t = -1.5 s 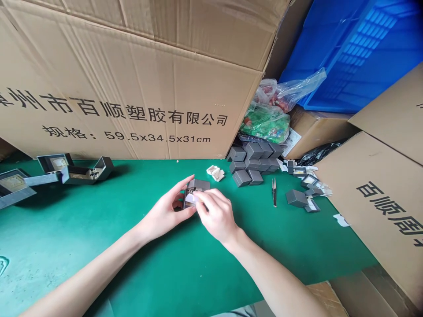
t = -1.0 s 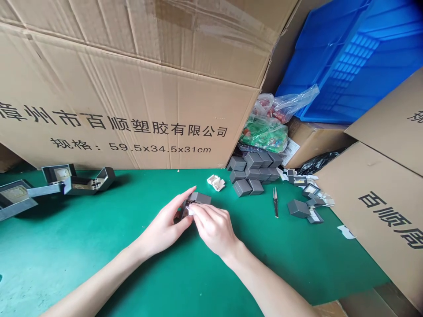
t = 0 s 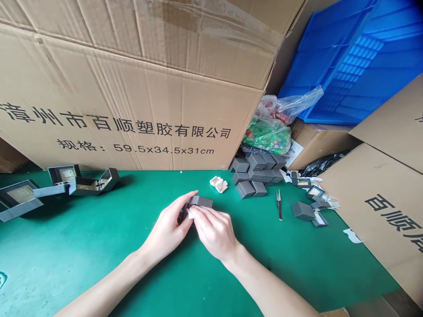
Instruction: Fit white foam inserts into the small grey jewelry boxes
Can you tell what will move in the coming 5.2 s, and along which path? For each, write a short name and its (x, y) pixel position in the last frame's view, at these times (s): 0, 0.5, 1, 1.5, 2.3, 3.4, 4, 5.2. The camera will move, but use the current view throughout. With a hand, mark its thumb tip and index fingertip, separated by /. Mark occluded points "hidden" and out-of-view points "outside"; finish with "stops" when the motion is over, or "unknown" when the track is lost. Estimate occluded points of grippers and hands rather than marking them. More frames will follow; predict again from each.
left hand: (191, 213)/(198, 192) (188, 214)/(196, 195) (186, 212)/(195, 197) (192, 209)/(194, 193) (182, 209)/(196, 192) (188, 213)/(197, 204) (184, 211)/(194, 194) (186, 215)/(199, 198)
right hand: (195, 215)/(189, 212) (194, 216)/(187, 214) (195, 216)/(185, 212) (197, 215)/(188, 209) (193, 219)/(186, 211) (201, 212)/(192, 198) (198, 212)/(192, 204) (205, 212)/(196, 201)

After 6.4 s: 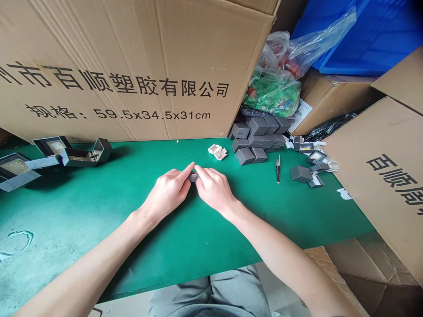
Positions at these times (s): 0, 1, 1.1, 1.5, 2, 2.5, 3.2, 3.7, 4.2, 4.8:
small grey hinged jewelry box: (194, 176) (181, 167) (182, 166) (179, 161) (179, 161) (180, 161) (180, 160) (180, 159) (180, 158) (176, 155)
white foam ring insert: (217, 151) (216, 150) (215, 150) (212, 162) (210, 166) (209, 168) (207, 173) (203, 175) (201, 180) (204, 179)
left hand: (187, 179)/(194, 163) (175, 166)/(179, 162) (179, 165)/(180, 161) (175, 157)/(176, 158) (175, 157)/(177, 157) (176, 158)/(177, 158) (175, 158)/(177, 156) (174, 157)/(177, 155) (175, 157)/(176, 155) (175, 159)/(172, 153)
right hand: (199, 176)/(193, 168) (214, 162)/(215, 144) (211, 164)/(213, 145) (206, 169)/(207, 161) (207, 164)/(204, 167) (213, 157)/(208, 163) (206, 178)/(201, 163) (198, 184)/(197, 168) (198, 189)/(199, 179) (219, 180)/(206, 174)

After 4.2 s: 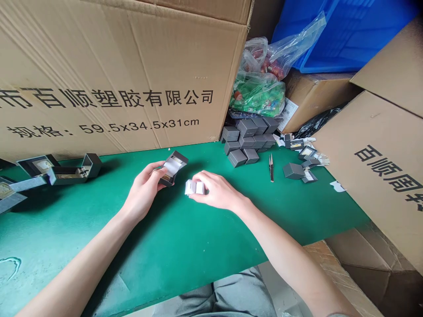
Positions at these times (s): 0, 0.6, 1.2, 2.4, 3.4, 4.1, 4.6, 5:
small grey hinged jewelry box: (172, 167) (168, 165) (175, 168) (186, 171) (188, 173) (180, 170) (179, 172) (181, 176)
white foam ring insert: (195, 188) (198, 186) (192, 179) (188, 174) (186, 178) (180, 175) (180, 179) (181, 182)
left hand: (166, 167)/(168, 164) (166, 168)/(164, 162) (173, 171)/(171, 162) (180, 173)/(183, 165) (186, 181)/(188, 165) (179, 174)/(179, 166) (181, 178)/(178, 166) (187, 182)/(183, 170)
right hand: (192, 196)/(193, 186) (213, 185)/(200, 180) (196, 187)/(193, 178) (194, 183)/(187, 181) (191, 185)/(181, 171) (191, 184)/(182, 177) (186, 183)/(187, 185) (190, 178)/(190, 179)

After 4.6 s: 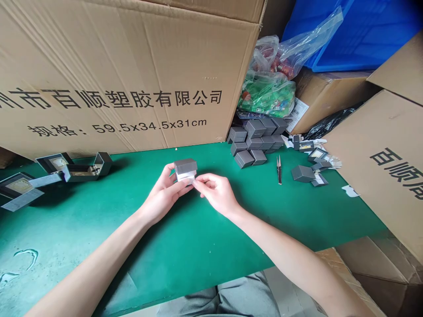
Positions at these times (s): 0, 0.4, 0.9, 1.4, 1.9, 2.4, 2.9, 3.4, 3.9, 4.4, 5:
small grey hinged jewelry box: (186, 172) (188, 176) (185, 178) (188, 179) (190, 181) (188, 177) (186, 180) (193, 180) (195, 175) (190, 178) (192, 179)
white foam ring insert: (187, 179) (188, 181) (189, 185) (191, 188) (192, 190) (187, 187) (191, 188) (193, 188) (195, 183) (190, 187) (191, 183)
left hand: (188, 178)/(185, 166) (194, 182)/(190, 170) (193, 181)/(191, 170) (192, 178)/(194, 172) (195, 182)/(196, 174) (188, 177)/(193, 167) (194, 181)/(193, 171) (194, 179)/(197, 175) (191, 177)/(194, 166) (194, 181)/(195, 175) (193, 178)/(194, 173)
right hand: (193, 183)/(193, 185) (197, 178)/(196, 179) (196, 182)/(193, 183) (197, 181)/(198, 181) (196, 181)/(197, 181) (190, 185)/(195, 179) (190, 188)/(194, 179) (194, 179)/(195, 180) (199, 174)/(193, 173) (189, 186)/(191, 174) (205, 172)/(205, 176)

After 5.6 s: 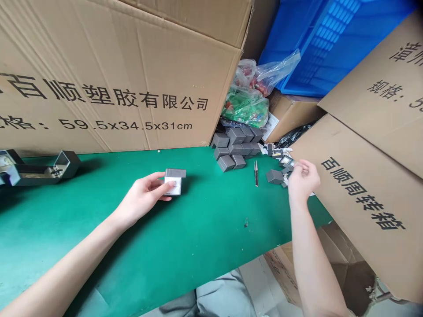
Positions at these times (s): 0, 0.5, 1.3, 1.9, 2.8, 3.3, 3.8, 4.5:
thin white lid liner: hidden hidden hidden (287, 180) (287, 186) (278, 187) (212, 181) (174, 179)
left hand: (177, 182)/(178, 176) (177, 182)/(178, 176) (177, 183)/(178, 178) (178, 181)/(179, 177) (178, 181)/(178, 179) (178, 182)/(179, 179) (177, 180)/(176, 177) (174, 182)/(171, 169)
right hand: (300, 166)/(298, 160) (285, 181)/(285, 178) (280, 182)/(281, 178) (277, 178)/(278, 179) (285, 189)/(294, 184) (278, 190)/(279, 188) (219, 177)/(216, 188) (176, 183)/(179, 182)

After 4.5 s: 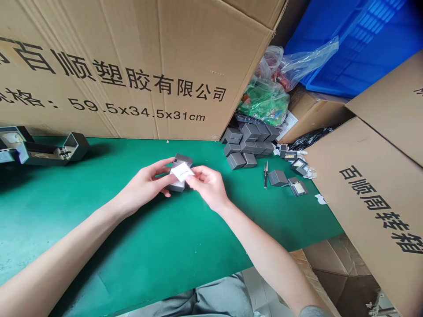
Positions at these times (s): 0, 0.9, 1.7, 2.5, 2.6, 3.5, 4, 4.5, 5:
small grey hinged jewelry box: (179, 173) (183, 177) (189, 182) (191, 178) (191, 176) (182, 171) (184, 172) (187, 177) (188, 181)
white foam ring insert: hidden hidden hidden hidden hidden (184, 181) (186, 182) (189, 186) (189, 191)
thin white lid liner: (182, 172) (184, 171) (189, 181) hidden hidden (180, 170) (182, 170) (185, 177) (185, 184)
left hand: (182, 175)/(179, 161) (187, 183)/(184, 164) (189, 203)/(190, 167) (192, 195)/(189, 165) (191, 191)/(187, 163) (188, 190)/(181, 157) (189, 192)/(181, 160) (191, 196)/(184, 165) (193, 201)/(187, 168)
right hand: (184, 177)/(186, 175) (192, 172)/(184, 159) (195, 171)/(191, 166) (194, 171)/(193, 169) (193, 170)/(192, 160) (190, 171)/(188, 172) (191, 171)/(190, 172) (189, 173)/(192, 172) (189, 179)/(189, 176)

